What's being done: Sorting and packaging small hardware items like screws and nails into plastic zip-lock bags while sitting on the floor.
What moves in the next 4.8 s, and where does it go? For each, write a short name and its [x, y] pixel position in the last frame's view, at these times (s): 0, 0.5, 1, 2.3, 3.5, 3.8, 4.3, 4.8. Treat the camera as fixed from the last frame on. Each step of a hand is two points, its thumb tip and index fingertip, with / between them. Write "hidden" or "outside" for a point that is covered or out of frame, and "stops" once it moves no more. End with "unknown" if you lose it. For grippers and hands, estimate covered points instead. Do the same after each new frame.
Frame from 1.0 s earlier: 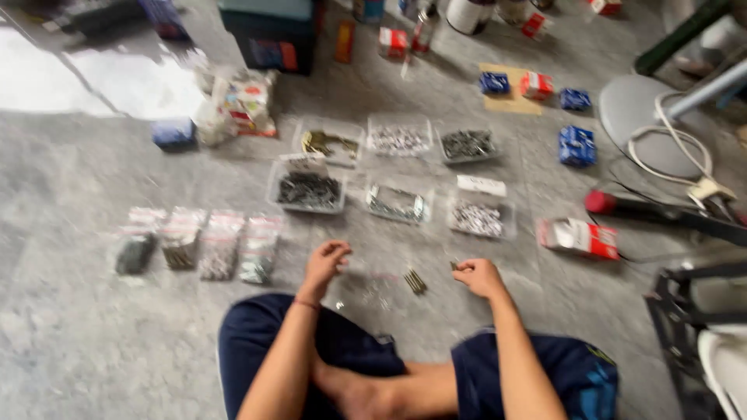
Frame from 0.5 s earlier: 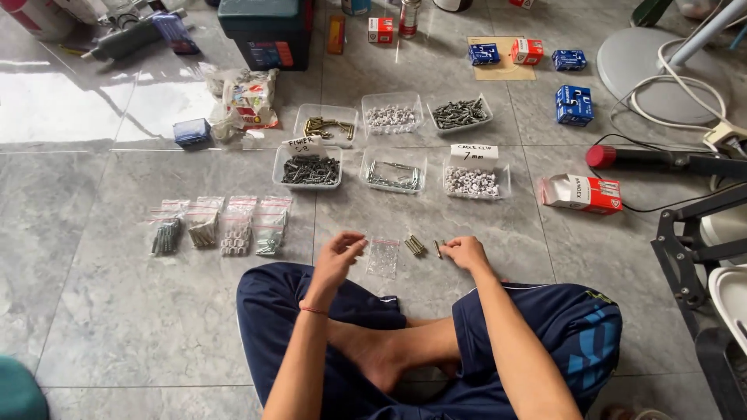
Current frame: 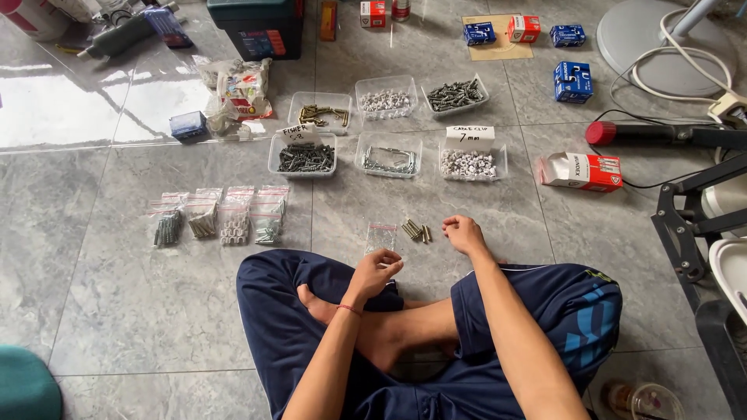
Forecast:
threaded anchor bolt: [424, 234] [424, 234] hidden [392, 242] [394, 240] [395, 240] [386, 238] hidden
brass-coloured anchor sleeve: [428, 233] [428, 233] [427, 233] [400, 240] [405, 233] [403, 234] [387, 238] [393, 236]
left hand: [402, 266]/[401, 258] [404, 271]/[403, 260] [405, 271]/[403, 261] [390, 242]/[393, 237] [393, 246]/[388, 240] [393, 247]/[388, 241] [385, 234]/[378, 230] [390, 230]/[384, 224]
right hand: [449, 229]/[443, 224] [441, 228]/[433, 220] [422, 237]/[429, 232] [401, 238]/[396, 232] [409, 231]/[410, 218] [409, 232]/[408, 220] [395, 246]/[386, 229] [395, 245]/[387, 226]

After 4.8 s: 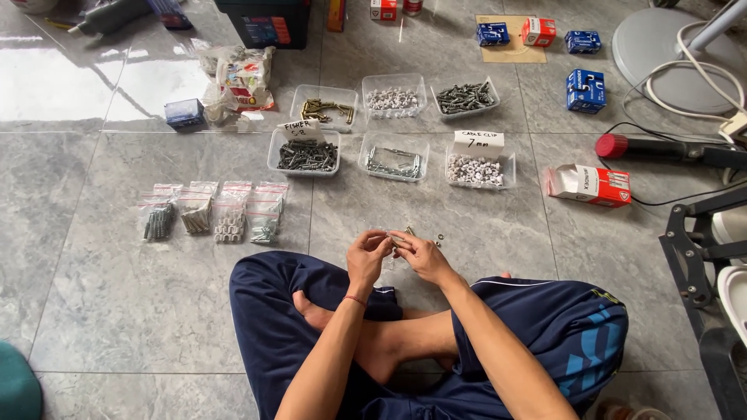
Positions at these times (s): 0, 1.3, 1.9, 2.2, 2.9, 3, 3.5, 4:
small metal washer: [440, 237] [439, 236] [399, 251] [400, 251] [394, 240] [394, 240] hidden hidden
small metal nut: [438, 245] [438, 245] hidden hidden [400, 239] stops
right hand: [395, 252]/[387, 232] [439, 242]/[441, 237] [400, 253]/[400, 248] [399, 253]/[400, 248] [399, 246]/[402, 238] [398, 245]/[400, 238] stops

